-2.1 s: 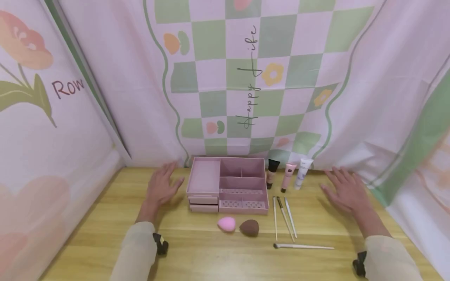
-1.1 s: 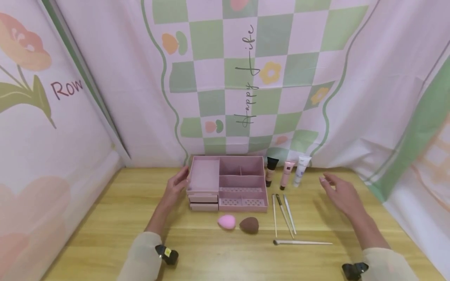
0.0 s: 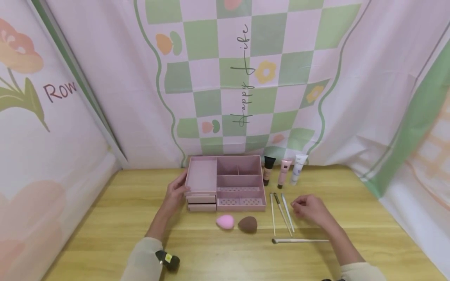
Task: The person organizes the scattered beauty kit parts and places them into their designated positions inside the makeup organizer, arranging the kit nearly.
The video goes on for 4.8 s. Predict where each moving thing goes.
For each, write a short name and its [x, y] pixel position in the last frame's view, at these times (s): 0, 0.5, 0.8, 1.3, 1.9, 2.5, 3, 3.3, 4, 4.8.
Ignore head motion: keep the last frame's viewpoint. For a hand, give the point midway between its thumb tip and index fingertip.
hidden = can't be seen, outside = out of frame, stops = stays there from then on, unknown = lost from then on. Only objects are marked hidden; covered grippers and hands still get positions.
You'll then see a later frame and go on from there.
white makeup pencil: [288, 213] [288, 213] [288, 213] [288, 213] [290, 212] [288, 210] [287, 207] [284, 203] [277, 196] [268, 189]
right hand: [302, 206] [301, 216] [300, 219] [300, 221] [300, 220] [299, 215] [297, 211] [294, 207] [287, 202] [278, 195]

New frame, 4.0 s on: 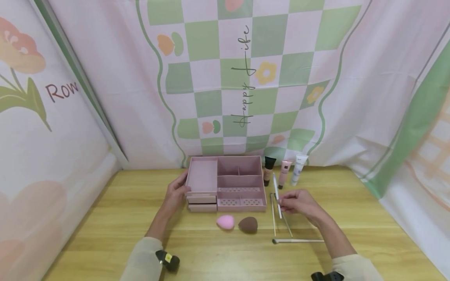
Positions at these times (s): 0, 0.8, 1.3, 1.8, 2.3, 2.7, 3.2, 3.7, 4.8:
white makeup pencil: [277, 196] [268, 190] [263, 187] [255, 184] [248, 182] [244, 179] [237, 176] [227, 174] [207, 170]
right hand: [288, 202] [279, 195] [272, 192] [265, 190] [259, 188] [254, 185] [247, 181] [236, 178] [215, 174]

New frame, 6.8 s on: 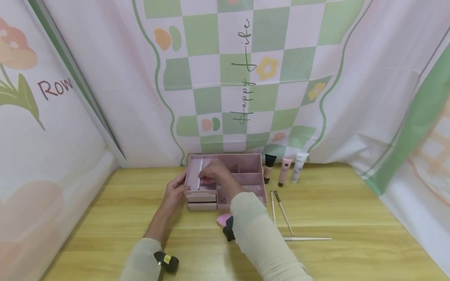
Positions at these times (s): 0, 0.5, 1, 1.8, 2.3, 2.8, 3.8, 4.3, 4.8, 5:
right hand: [210, 177] [210, 178] [210, 177] [211, 174] [223, 174] [245, 181] [282, 184] [292, 192] [296, 204] [296, 209]

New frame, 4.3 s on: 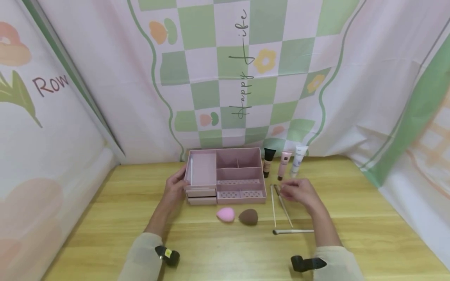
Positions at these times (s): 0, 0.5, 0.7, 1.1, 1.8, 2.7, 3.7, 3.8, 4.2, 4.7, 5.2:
cream makeup brush with dark tip: [284, 207] [284, 207] [284, 207] [284, 207] [281, 201] [281, 202] [282, 202] [282, 202] [282, 200] [282, 196] [279, 192]
right hand: [291, 187] [295, 198] [295, 202] [295, 207] [294, 209] [293, 209] [293, 210] [293, 209] [294, 207] [295, 203] [291, 196]

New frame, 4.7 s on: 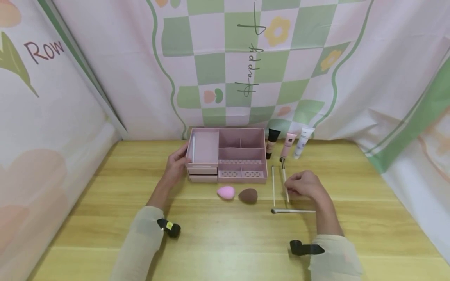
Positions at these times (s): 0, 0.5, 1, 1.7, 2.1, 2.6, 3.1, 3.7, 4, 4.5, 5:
cream makeup brush with dark tip: [285, 180] [283, 175] [277, 171] [268, 167] [257, 163] [246, 160] [237, 155] [224, 151] [218, 148] [208, 144] [204, 143]
right hand: [296, 187] [292, 181] [287, 176] [277, 171] [268, 168] [257, 164] [247, 161] [234, 156] [227, 153] [217, 149] [213, 147]

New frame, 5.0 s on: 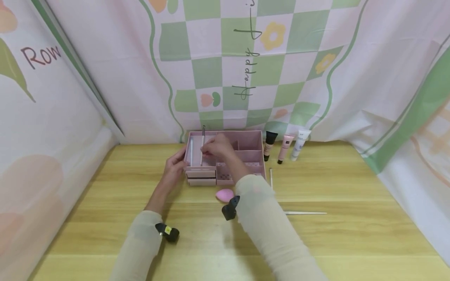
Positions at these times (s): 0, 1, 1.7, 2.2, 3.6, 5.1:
thin white makeup brush: [271, 182] [271, 182] [271, 182] [271, 182] [271, 182] [276, 192]
right hand: [211, 150] [211, 153] [212, 154] [212, 151] [272, 165] [282, 194]

